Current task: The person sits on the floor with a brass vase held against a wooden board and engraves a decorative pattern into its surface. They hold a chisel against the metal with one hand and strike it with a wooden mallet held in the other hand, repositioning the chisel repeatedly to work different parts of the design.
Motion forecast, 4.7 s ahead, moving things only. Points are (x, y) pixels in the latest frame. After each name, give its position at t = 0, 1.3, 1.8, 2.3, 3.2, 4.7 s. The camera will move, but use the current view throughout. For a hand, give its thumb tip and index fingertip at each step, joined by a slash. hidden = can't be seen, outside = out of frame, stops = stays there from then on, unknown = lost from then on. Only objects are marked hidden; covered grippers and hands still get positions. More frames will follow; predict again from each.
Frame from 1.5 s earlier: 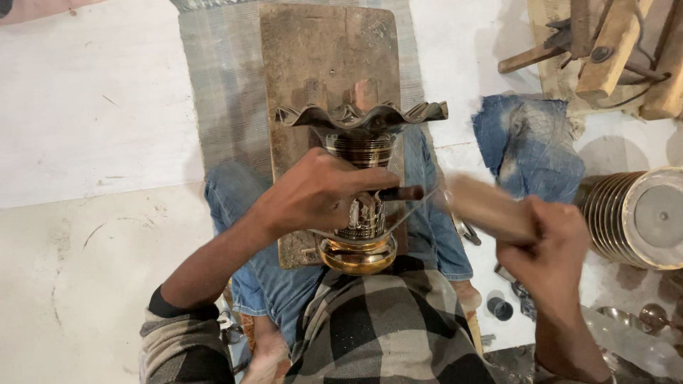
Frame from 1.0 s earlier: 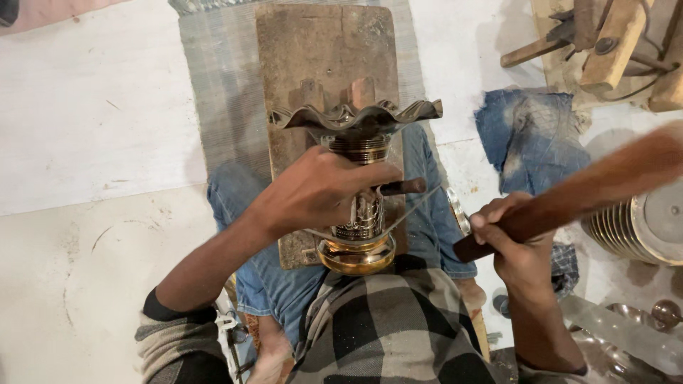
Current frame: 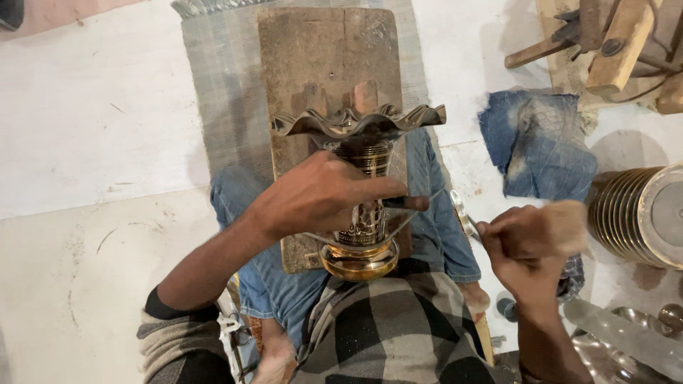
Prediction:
wooden mallet stick: (546, 231) (479, 225) (479, 225) (506, 234) (616, 181) (512, 218)
dark-handled engraving chisel: (402, 202) (414, 208) (405, 206) (404, 203) (391, 183) (417, 196)
left hand: (349, 191)/(409, 187) (359, 187)/(427, 194) (345, 190)/(414, 185) (342, 191)/(413, 187) (355, 185)/(391, 167) (364, 183)/(421, 182)
right hand: (486, 236)/(495, 221) (460, 244)/(466, 239) (461, 242)/(470, 238) (466, 231)/(480, 234) (500, 209)/(520, 198) (530, 244)/(540, 225)

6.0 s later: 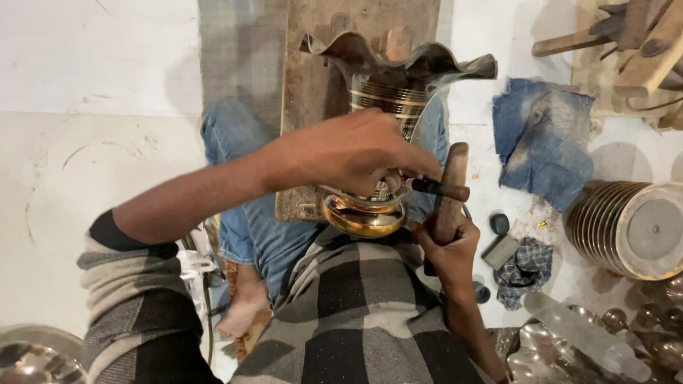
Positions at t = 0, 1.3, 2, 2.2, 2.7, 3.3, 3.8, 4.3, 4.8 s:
wooden mallet stick: (448, 203) (488, 241) (511, 258) (551, 284) (483, 239) (476, 246) (532, 289) (524, 243) (521, 279)
dark-handled engraving chisel: (433, 188) (442, 209) (429, 209) (428, 210) (428, 214) (429, 219) (426, 222) (424, 212) (414, 218)
left hand: (389, 169)/(446, 174) (403, 182)/(436, 194) (380, 177)/(436, 193) (383, 177)/(435, 195) (386, 178)/(435, 195) (395, 182)/(433, 201) (398, 180)/(438, 205) (373, 180)/(426, 193) (356, 172)/(427, 195)
right hand: (416, 225)/(427, 225) (439, 239)/(447, 237) (461, 235)/(472, 235) (472, 228)/(492, 237) (452, 229)/(463, 237) (456, 243)/(469, 253) (464, 242)/(475, 239) (446, 238)/(461, 239) (446, 240)/(466, 247)

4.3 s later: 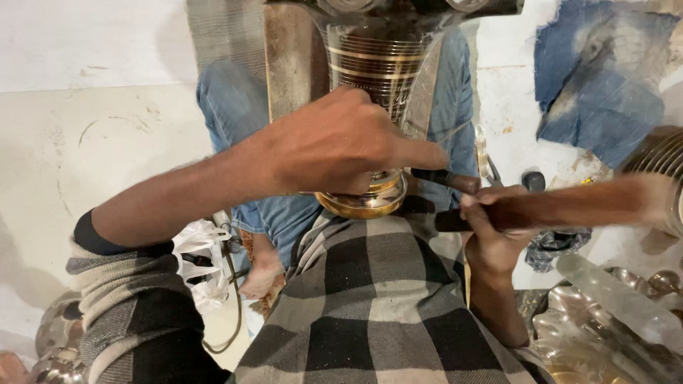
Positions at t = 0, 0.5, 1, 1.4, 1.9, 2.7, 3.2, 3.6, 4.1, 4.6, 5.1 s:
wooden mallet stick: (560, 207) (553, 246) (473, 215) (485, 219) (457, 152) (474, 142) (478, 158) (455, 154) (462, 138) (439, 142) (525, 169)
dark-handled engraving chisel: (441, 178) (429, 184) (424, 196) (409, 162) (420, 162) (410, 154) (411, 159) (400, 161) (395, 142) (376, 153) (395, 159)
left hand: (382, 143)/(443, 156) (363, 135)/(445, 157) (370, 151)/(434, 170) (359, 149)/(422, 144) (351, 155)/(408, 138) (346, 156)/(399, 129) (347, 153)/(407, 136) (347, 156)/(407, 137) (345, 147)/(399, 126) (329, 177)/(381, 127) (325, 179)/(377, 141)
right hand: (469, 202)/(485, 203) (469, 203)/(492, 211) (447, 208)/(456, 214) (434, 213)/(446, 212) (443, 197)/(458, 185) (475, 183)/(487, 181) (474, 201)/(477, 185) (466, 196)/(480, 183) (461, 188)/(473, 178) (480, 191)/(486, 178) (462, 186)/(477, 186)

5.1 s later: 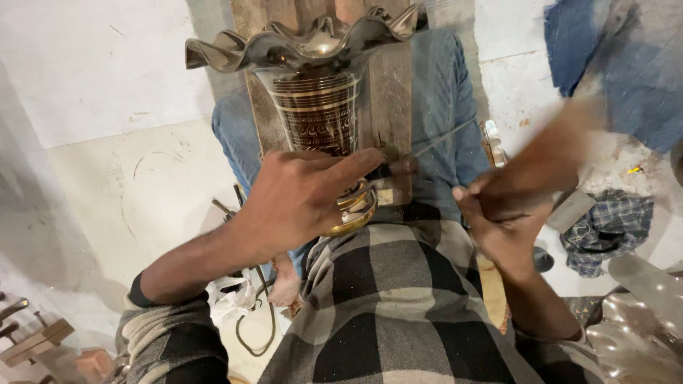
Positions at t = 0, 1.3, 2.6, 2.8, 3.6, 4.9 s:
wooden mallet stick: (536, 165) (413, 96) (372, 132) (379, 108) (421, 118) (424, 146)
dark-handled engraving chisel: (391, 167) (361, 161) (365, 163) (366, 164) (363, 171) (315, 189)
left hand: (325, 193)/(370, 152) (326, 199)/(338, 149) (316, 203)/(342, 153) (318, 205)/(346, 157) (326, 191)/(332, 148) (297, 194)/(306, 165)
right hand: (468, 189)/(483, 187) (456, 145)/(469, 127) (457, 165)/(460, 149) (456, 154)/(464, 137) (450, 172)/(460, 153) (462, 192)/(463, 172)

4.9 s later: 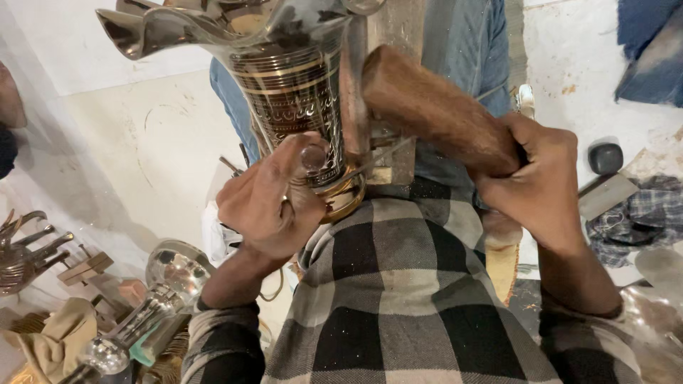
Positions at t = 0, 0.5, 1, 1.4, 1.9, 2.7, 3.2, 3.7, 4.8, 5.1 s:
wooden mallet stick: (443, 112) (308, 82) (303, 147) (262, 153) (228, 146) (516, 20) (415, 68) (346, 45) (397, 85) (401, 86)
dark-handled engraving chisel: (311, 160) hidden hidden hidden hidden (231, 133) (357, 142) (359, 130) hidden hidden
left hand: (295, 162)/(296, 137) (304, 177)/(296, 154) (292, 177)/(288, 149) (289, 175)/(290, 150) (291, 181)/(294, 145) (280, 144)/(259, 118) (323, 143)/(338, 112) (330, 157)/(346, 122) (340, 163)/(358, 125) (345, 164)/(368, 109)
right hand: (480, 167)/(485, 145) (466, 155)/(479, 145) (439, 143)/(453, 124) (415, 144)/(427, 115) (396, 119)/(428, 102) (405, 83)/(419, 78) (504, 132)/(521, 99) (499, 132)/(513, 97) (526, 134)/(528, 109) (545, 127)/(553, 102)

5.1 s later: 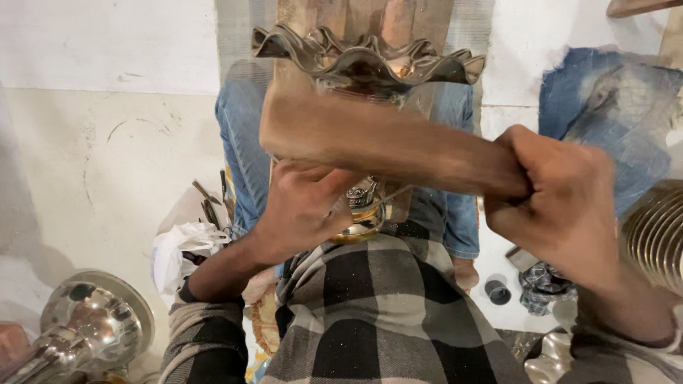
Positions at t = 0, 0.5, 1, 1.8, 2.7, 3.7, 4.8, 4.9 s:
wooden mallet stick: (395, 144) (499, 103) (476, 127) (632, 24) (486, 197) (564, 246) (533, 239) (521, 233)
dark-handled engraving chisel: hidden (408, 168) (426, 167) (422, 150) (437, 184) (449, 181) (442, 197) (444, 197)
left hand: (340, 202)/(373, 157) (363, 195)/(395, 147) (375, 178)/(413, 147) (370, 187)/(398, 138) (387, 148)/(444, 162) (407, 159)/(458, 165) (409, 167)/(456, 187) (419, 166)/(456, 187)
right hand: (503, 191)/(511, 173) (489, 181)/(500, 171) (506, 176)/(527, 168) (507, 148)/(523, 141) (438, 218)/(445, 217) (487, 220)/(504, 227) (470, 215)/(484, 219) (470, 218)/(481, 220)

